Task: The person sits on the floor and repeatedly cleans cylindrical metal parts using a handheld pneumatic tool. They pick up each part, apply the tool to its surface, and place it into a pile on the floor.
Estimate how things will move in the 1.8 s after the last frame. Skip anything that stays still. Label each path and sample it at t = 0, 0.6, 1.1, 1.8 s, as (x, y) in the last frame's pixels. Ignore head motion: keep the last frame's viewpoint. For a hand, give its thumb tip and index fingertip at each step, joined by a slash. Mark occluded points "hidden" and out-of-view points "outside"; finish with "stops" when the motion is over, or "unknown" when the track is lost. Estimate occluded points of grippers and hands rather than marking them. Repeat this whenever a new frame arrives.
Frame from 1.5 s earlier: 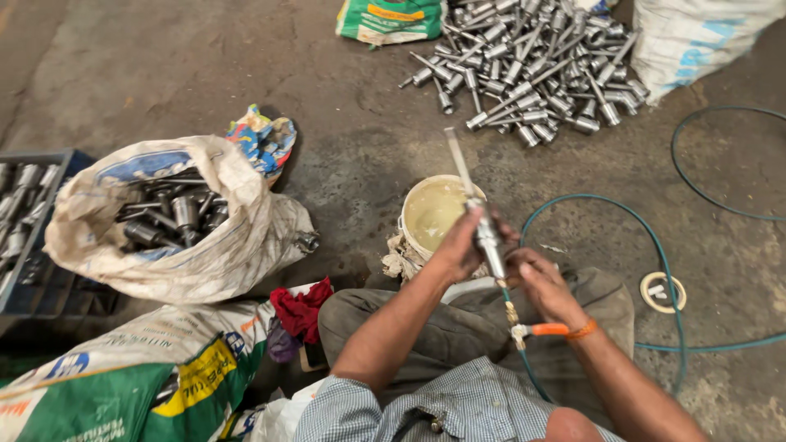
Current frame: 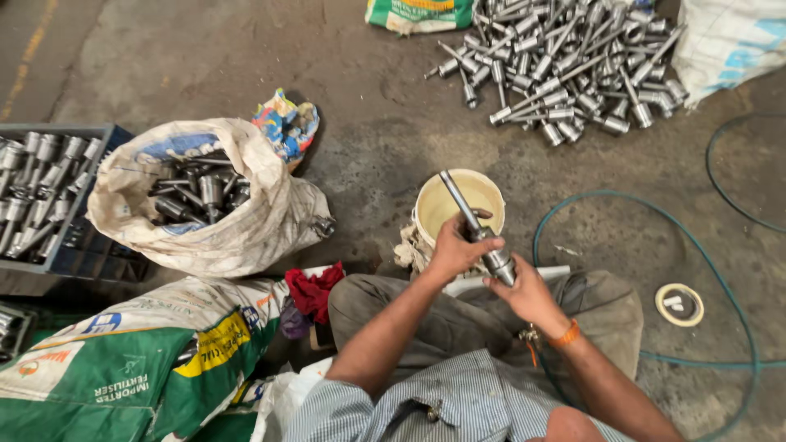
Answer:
metal shaft part: (461, 204) (468, 213) (504, 211) (532, 143)
pneumatic tool with steel head and hose: (499, 263) (502, 274) (528, 282) (561, 275)
left hand: (501, 238)/(489, 212) (482, 199)/(479, 196) (507, 204)/(503, 196) (555, 133)/(548, 127)
right hand: (487, 283)/(501, 260) (490, 297)/(493, 268) (516, 305)/(518, 292) (545, 289)/(548, 285)

